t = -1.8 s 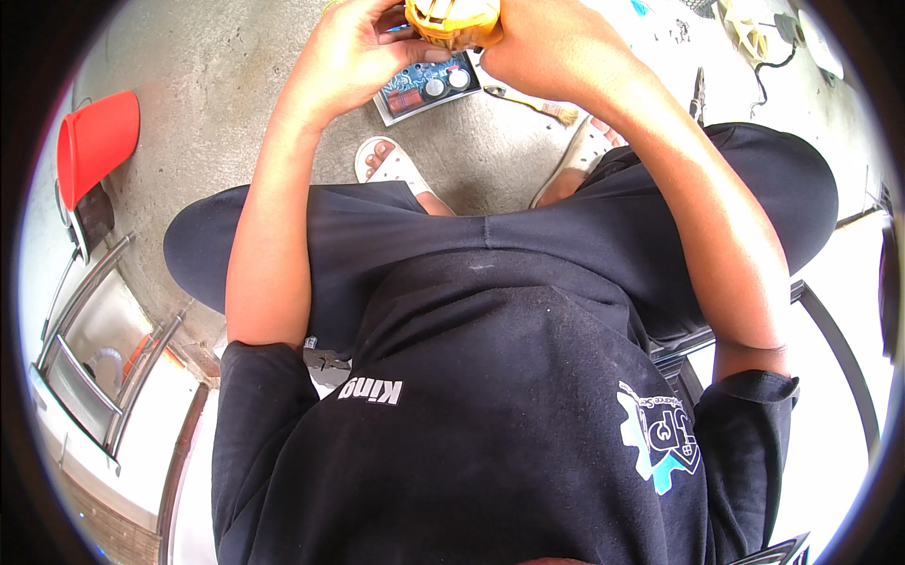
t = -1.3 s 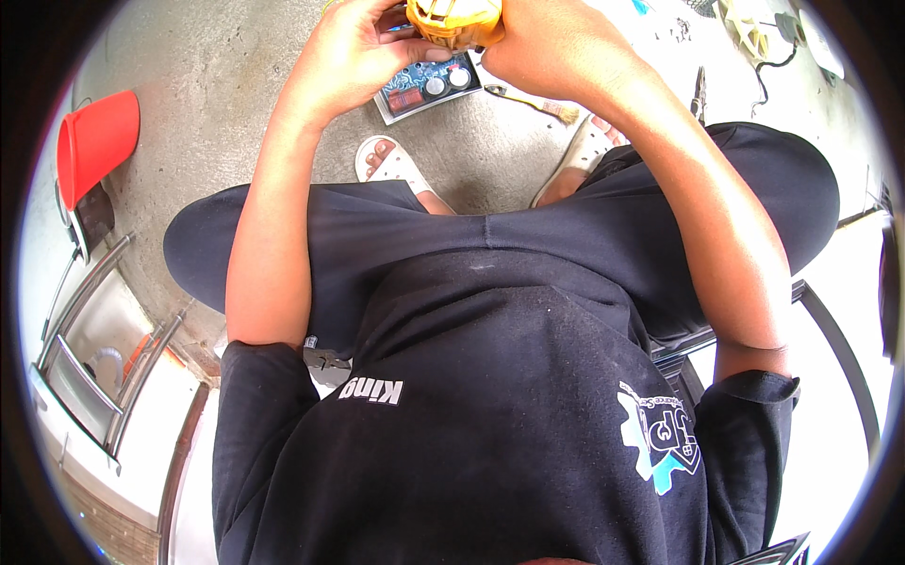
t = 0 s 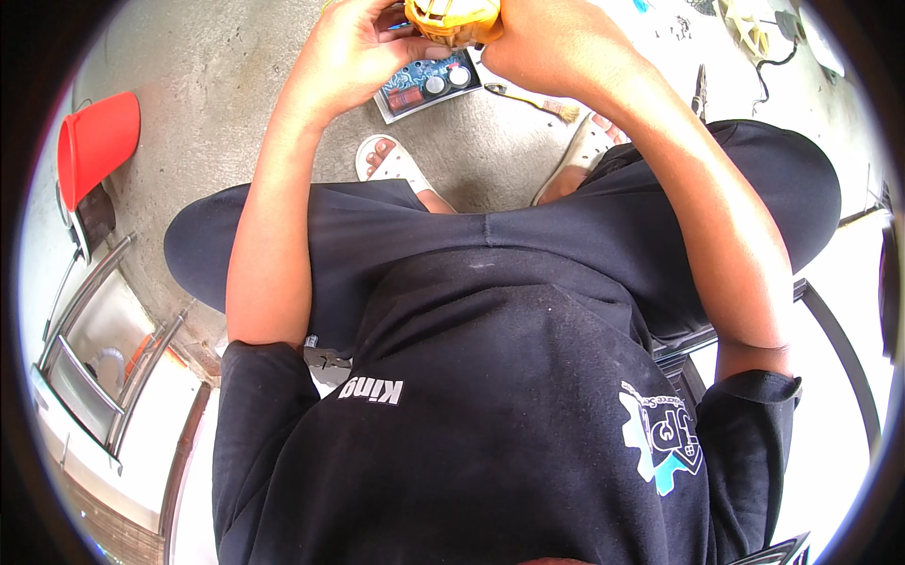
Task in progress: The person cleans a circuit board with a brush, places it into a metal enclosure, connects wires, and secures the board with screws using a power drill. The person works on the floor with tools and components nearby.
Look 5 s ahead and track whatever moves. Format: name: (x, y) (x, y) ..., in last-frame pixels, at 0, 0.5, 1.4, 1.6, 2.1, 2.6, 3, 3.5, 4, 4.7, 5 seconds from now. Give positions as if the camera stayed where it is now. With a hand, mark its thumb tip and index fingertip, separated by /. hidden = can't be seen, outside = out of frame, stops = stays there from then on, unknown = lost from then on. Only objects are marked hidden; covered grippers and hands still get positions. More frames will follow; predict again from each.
left hand: (442, 38)/outside (446, 48)/outside (453, 50)/outside (441, 45)/outside (366, 26)/outside (375, 28)/outside (381, 26)/outside (384, 26)/outside stops
right hand: (503, 41)/(494, 18) (495, 40)/(483, 19) (503, 44)/(488, 26) (498, 41)/(486, 22) (482, 38)/(482, 20) (481, 41)/(477, 19) (484, 41)/(479, 19) stops

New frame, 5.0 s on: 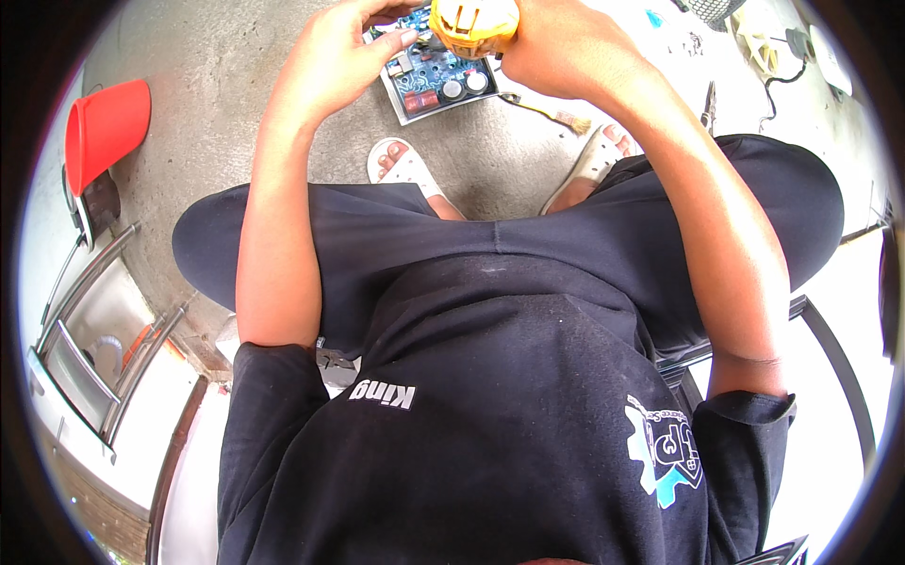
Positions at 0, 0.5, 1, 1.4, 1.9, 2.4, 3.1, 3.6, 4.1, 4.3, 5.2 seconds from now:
yellow cordless power drill: (475, 25) (477, 24) (479, 23) (478, 21) (477, 22) (478, 22) hidden (836, 133) (706, 99) (666, 108) (626, 77)
small metal screw: hidden hidden hidden hidden hidden hidden hidden hidden hidden (394, 30) (385, 13)
left hand: (411, 32)/(416, 1) (405, 33)/(412, 2) (408, 33)/(415, 2) (408, 33)/(413, 4) (412, 32)/(415, 5) (408, 35)/(412, 11) (533, 54)/(533, 47) (527, 38)/(525, 38) outside (379, 20)/(398, 13) (369, 18)/(392, 10)

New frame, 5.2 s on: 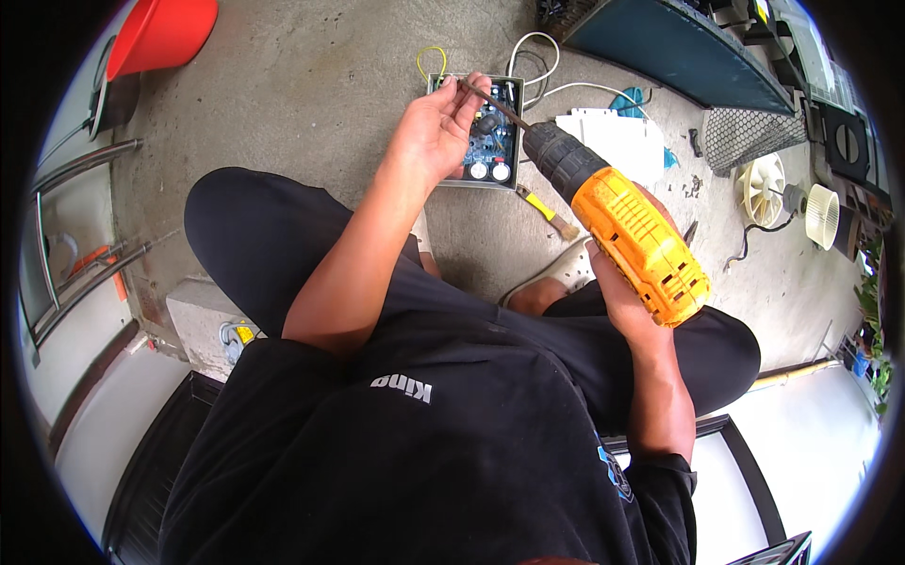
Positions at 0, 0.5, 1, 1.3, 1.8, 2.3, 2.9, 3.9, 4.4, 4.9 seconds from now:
yellow cordless power drill: (626, 230) (631, 238) (629, 245) (603, 260) (603, 257) (602, 251) (591, 235) (552, 199) (541, 189) (540, 187)
left hand: (446, 79)/(467, 79) (458, 78)/(477, 78) (462, 77)/(480, 77) (458, 78)/(477, 79) (456, 76)/(476, 77) (461, 84)/(481, 83) (522, 183)/(548, 181) (493, 173)/(530, 177) (490, 168)/(526, 170) unknown
right hand: (597, 246)/(616, 191) (604, 246)/(622, 198) (603, 243)/(624, 196) (588, 252)/(606, 200) (587, 252)/(609, 195) (587, 249)/(606, 192) (580, 254)/(581, 208) (549, 227)/(542, 172) (539, 216)/(534, 163) (536, 216)/(530, 165)

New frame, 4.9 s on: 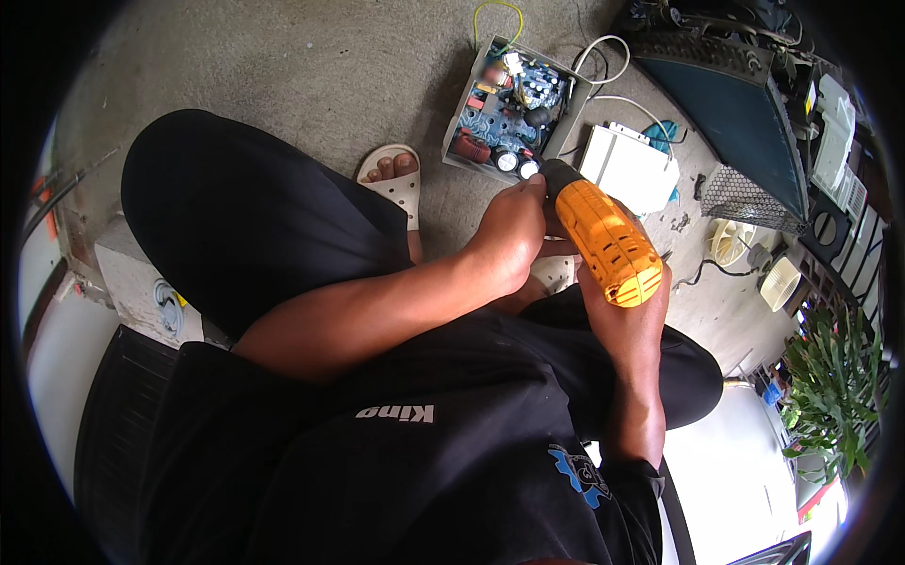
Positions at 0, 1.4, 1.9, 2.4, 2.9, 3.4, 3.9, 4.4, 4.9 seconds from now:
yellow cordless power drill: (601, 233) (598, 221) (599, 220) (606, 224) (707, 314) (723, 352) (712, 374) (689, 362) (681, 332)
right hand: (586, 259)/(599, 206) (583, 242)/(599, 190) (582, 242)/(599, 188) (590, 249)/(604, 192) (671, 355)/(701, 331) (697, 373)/(716, 360) (681, 388)/(720, 370) (670, 382)/(707, 344) (658, 356)/(681, 325)

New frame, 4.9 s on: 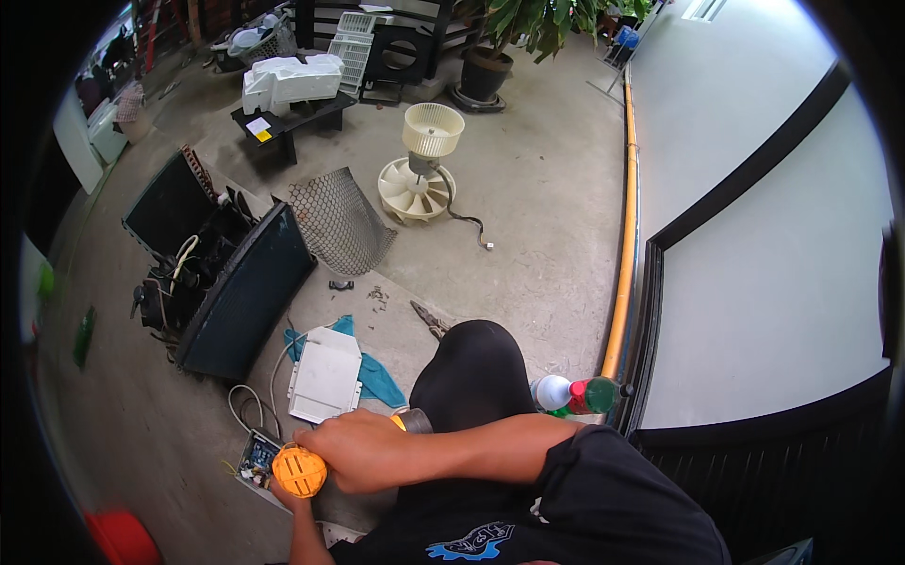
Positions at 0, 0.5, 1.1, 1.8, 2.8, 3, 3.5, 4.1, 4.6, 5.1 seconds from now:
yellow cordless power drill: (300, 470) (314, 471) (321, 459) (322, 461) (290, 471) (284, 474) (271, 474) (268, 468) stops
left hand: (286, 465)/(283, 459) (294, 472)/(294, 471) stops
right hand: (343, 471)/(315, 450) (348, 464)/(319, 446) (341, 461)/(315, 446) (341, 462)/(315, 450) (314, 479)/(300, 467) (307, 480)/(293, 469) (297, 479)/(284, 468) (293, 478)/(282, 464) stops

